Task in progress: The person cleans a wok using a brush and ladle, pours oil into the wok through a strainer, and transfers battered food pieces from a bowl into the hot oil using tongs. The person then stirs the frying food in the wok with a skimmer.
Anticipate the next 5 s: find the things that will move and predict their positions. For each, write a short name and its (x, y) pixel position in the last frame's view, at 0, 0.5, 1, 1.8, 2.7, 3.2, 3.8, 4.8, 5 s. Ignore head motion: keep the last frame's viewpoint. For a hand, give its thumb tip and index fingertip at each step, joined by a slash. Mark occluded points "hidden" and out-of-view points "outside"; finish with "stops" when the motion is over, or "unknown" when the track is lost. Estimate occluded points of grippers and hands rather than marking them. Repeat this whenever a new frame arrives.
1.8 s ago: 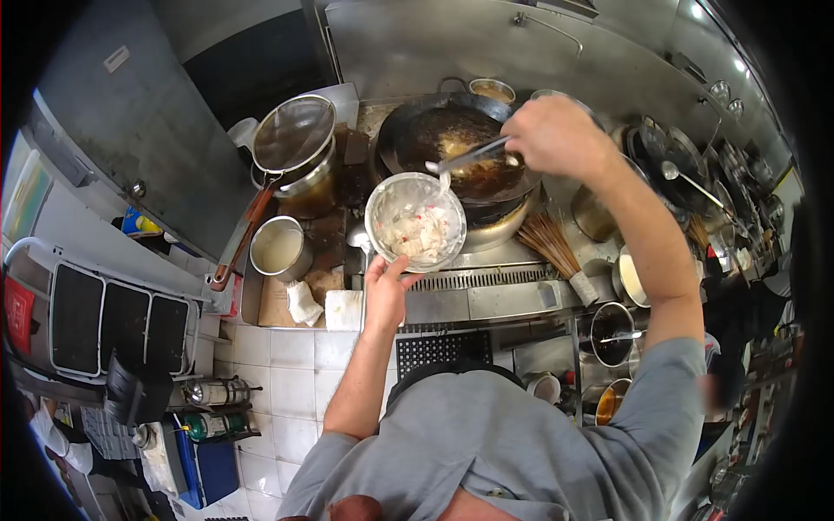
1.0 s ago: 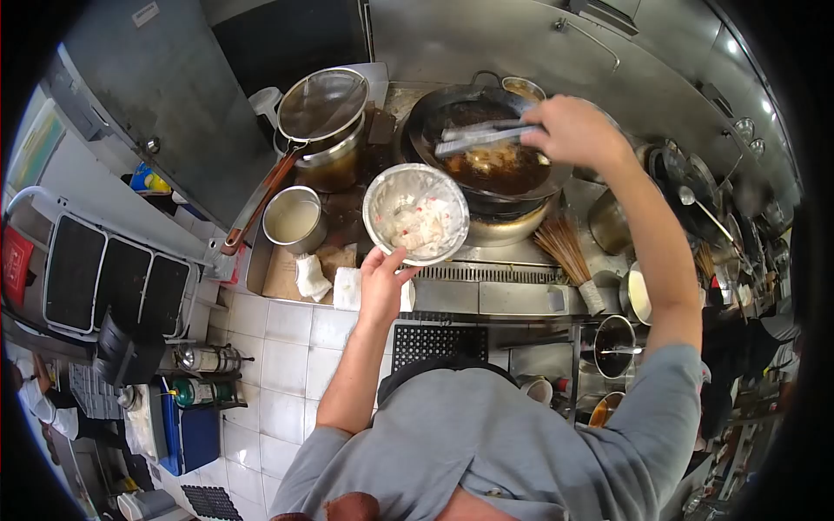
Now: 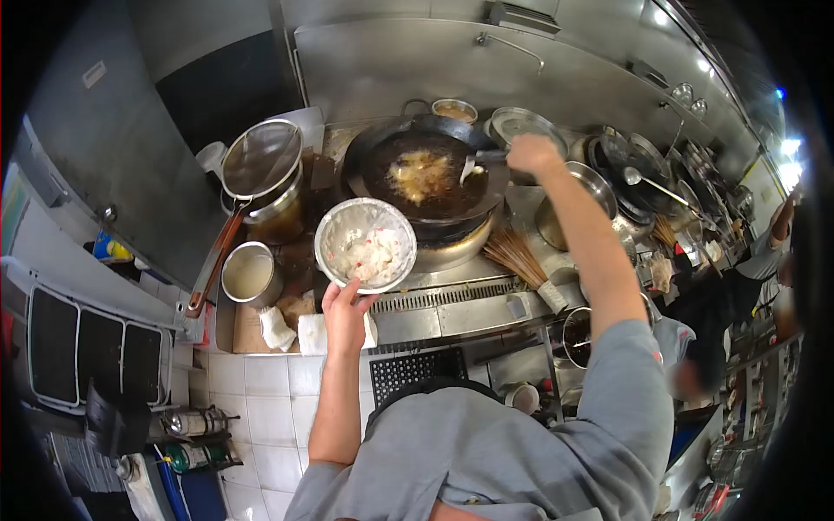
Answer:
small steel batter bowl: (365, 245) (366, 268) (399, 262) (389, 240) (372, 253) (382, 246) (361, 255) (373, 256) (364, 262)
metal tongs: (491, 158) (492, 177) (453, 254) (464, 179) (473, 148) (457, 159) (485, 200) (436, 154) (420, 178)
battered food piece: hidden hidden hidden hidden hidden (417, 181) (455, 201) hidden hidden
left hand: (356, 280)/(356, 270) (353, 304)/(358, 292) (385, 301)/(390, 290) (385, 277)/(385, 263) (362, 288)/(366, 277) (376, 279)/(378, 270) (352, 288)/(355, 278) (366, 285)/(369, 275) (354, 292)/(355, 281)
right hand: (516, 158)/(521, 155) (516, 181)/(520, 179) (489, 241)/(486, 223) (506, 170)/(509, 165) (509, 156)/(518, 151) (494, 162)/(502, 153) (505, 212)/(516, 211) (475, 150)/(481, 145) (454, 174)/(456, 168)

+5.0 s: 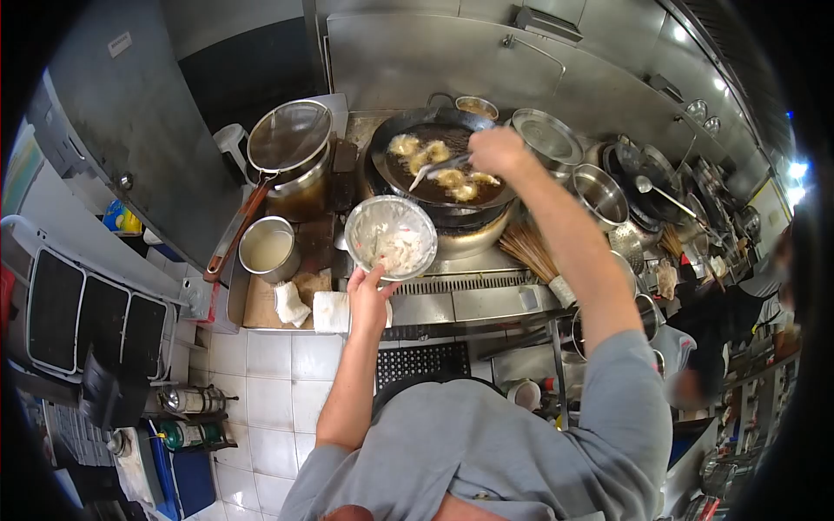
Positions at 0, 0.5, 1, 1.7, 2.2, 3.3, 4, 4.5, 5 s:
small steel batter bowl: (391, 238) (383, 241) (430, 209) (438, 194) (445, 177) (429, 243) (432, 233) (413, 249) (454, 246)
metal tongs: (451, 163) (450, 153) (484, 180) (473, 180) (529, 85) (508, 208) (525, 157) (534, 167) (476, 259)
battered food piece: hidden hidden (438, 203) (437, 196) (475, 103) hidden hidden hidden hidden
left hand: (379, 266)/(381, 256) (369, 274)/(373, 265) (417, 242)/(419, 232) (427, 228)/(430, 217) (434, 203)/(434, 198) (415, 281)/(420, 270) (420, 264)/(421, 254) (402, 280)/(404, 269) (432, 285)/(435, 274)
right hand: (483, 161)/(485, 156) (484, 158)/(487, 153) (523, 180)/(526, 175) (508, 173)/(508, 169) (566, 91)/(565, 86) (554, 220)/(549, 200) (556, 158)/(558, 154) (549, 181)/(557, 184) (524, 264)/(523, 251)

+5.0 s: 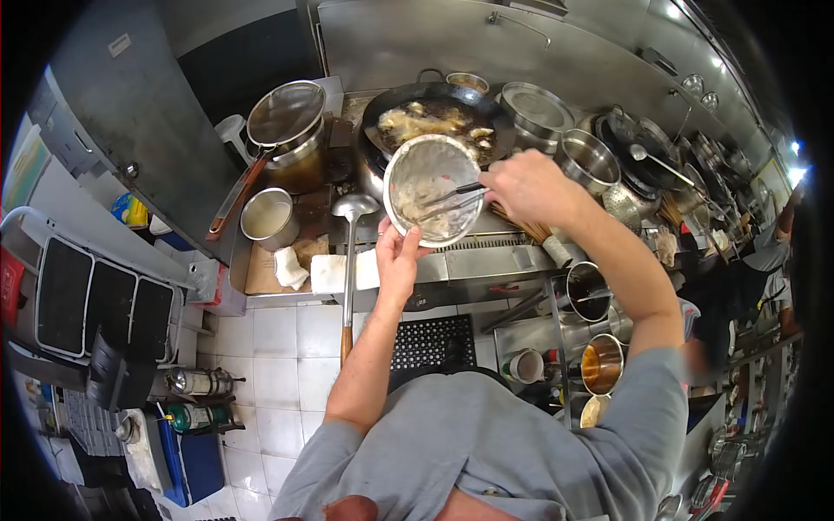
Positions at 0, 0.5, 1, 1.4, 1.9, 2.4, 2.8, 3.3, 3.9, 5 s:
small steel batter bowl: (434, 190) (396, 195) (379, 202) (442, 197) (380, 209) (379, 250) (397, 219) (444, 193) (407, 186) (433, 192)
metal tongs: (453, 198) (479, 102) (469, 88) (457, 199) (484, 118) (466, 154) (490, 160) (477, 180) (500, 130) (488, 159)
left hand: (414, 227)/(418, 218) (388, 221)/(391, 214) (369, 234)/(373, 227) (420, 238)/(426, 229) (367, 241)/(369, 232) (367, 281)/(371, 274) (383, 250)/(389, 243) (426, 230)/(429, 221) (399, 213)/(402, 211) (415, 225)/(419, 216)
right hand: (500, 200)/(499, 189) (510, 102)/(514, 99) (505, 94)/(508, 92) (505, 202)/(506, 187) (517, 117)/(522, 114) (491, 156)/(493, 150) (502, 169)/(513, 173) (515, 185)/(523, 178) (527, 133)/(533, 130) (527, 161)/(527, 156)

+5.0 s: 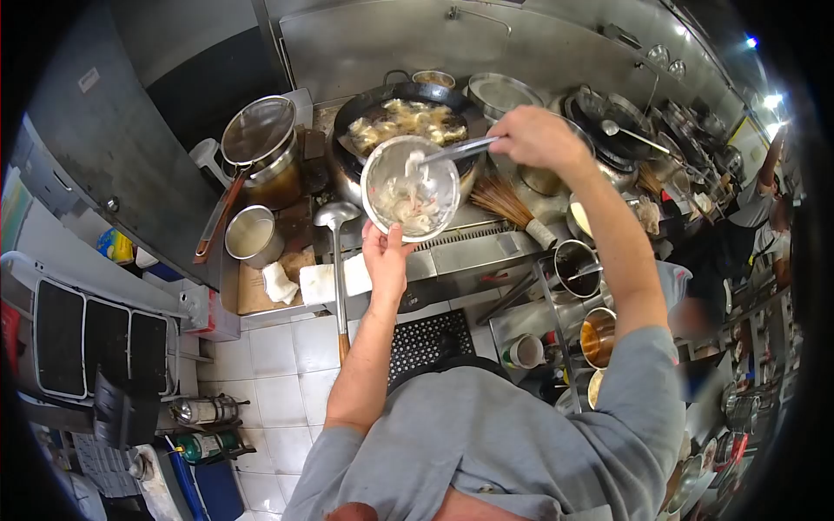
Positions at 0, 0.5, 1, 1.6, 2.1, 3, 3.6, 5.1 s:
small steel batter bowl: (410, 189) (379, 199) (382, 205) (429, 201) (392, 193) (409, 203) (426, 187) (243, 394)
metal tongs: (460, 150) (470, 147) (477, 151) (448, 204) (480, 93) (467, 199) (504, 120) (268, 248)
battered food piece: (416, 164) (450, 147) hidden hidden hidden hidden hidden hidden
left hand: (397, 223)/(399, 214) (370, 229)/(372, 223) (371, 238)/(376, 230) (407, 238)/(412, 229) (382, 224)/(382, 216) (399, 244)/(402, 235) (417, 222)/(419, 215) (235, 442)/(232, 433)
right hand: (499, 147)/(498, 142) (486, 148)/(493, 144) (492, 159)/(501, 161) (489, 203)/(487, 188) (520, 92)/(520, 88) (509, 203)/(503, 180) (546, 118)/(542, 113) (262, 237)/(256, 255)

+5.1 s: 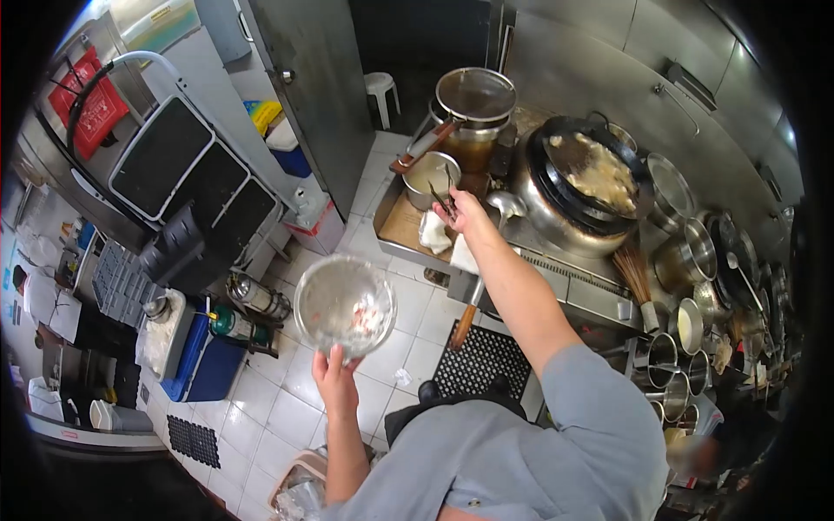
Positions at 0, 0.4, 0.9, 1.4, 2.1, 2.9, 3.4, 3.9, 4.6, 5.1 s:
small steel batter bowl: (345, 306) (346, 332) (550, 313) outside outside stops
metal tongs: (444, 197) (428, 184) (428, 184) (428, 184) (428, 184) (428, 184) (428, 184) (428, 184) hidden hidden
wire mesh skimmer: (476, 95) (476, 95) (476, 95) (476, 95) (476, 95) (476, 95) (478, 93) (532, 89) (621, 145) (602, 157)
left hand: (335, 346)/(334, 335) (334, 364)/(333, 357) (515, 323)/(523, 317) outside outside (570, 438)/(573, 434) (417, 153)/(410, 147) (505, 146)/(504, 148) (606, 170)/(600, 167) (612, 168)/(603, 165)
right hand: (453, 185)/(438, 196) (439, 244)/(419, 261) (530, 405)/(529, 413) (534, 493)/(524, 494) (558, 518)/(554, 515) (552, 508)/(548, 504) (550, 468)/(547, 466) (545, 497)/(545, 494) (537, 514)/(539, 512) (539, 509)/(542, 506)

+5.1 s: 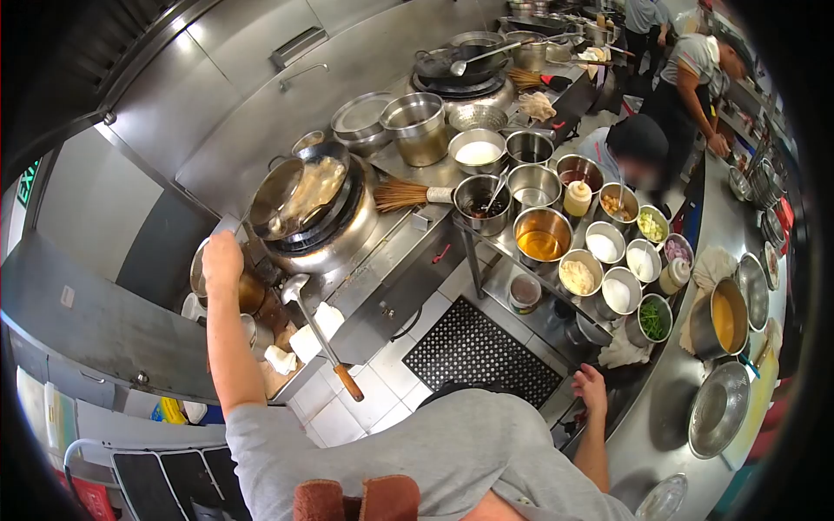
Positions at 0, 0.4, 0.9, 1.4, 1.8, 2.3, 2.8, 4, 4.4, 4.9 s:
wire mesh skimmer: (279, 195) (298, 185) (310, 183) (267, 204) (259, 181) (253, 177) (294, 192) (309, 181) (306, 188) (306, 188)
left hand: (230, 243)/(231, 246) (258, 231)/(259, 232) (266, 235)/(268, 234) (243, 247)/(244, 249) (234, 246)/(235, 246) (249, 231)/(250, 233) (268, 231)/(269, 236) (298, 241)/(294, 236) (365, 314)/(359, 304) (489, 363)/(491, 348)
right hand: (577, 374)/(582, 365) (558, 367)/(562, 357) (559, 382)/(562, 373) (564, 382)/(567, 373) (570, 373)/(573, 364) (566, 385)/(572, 376) (559, 393)/(566, 384) (554, 399)/(561, 389) (558, 382)/(565, 371) (606, 341)/(601, 344)

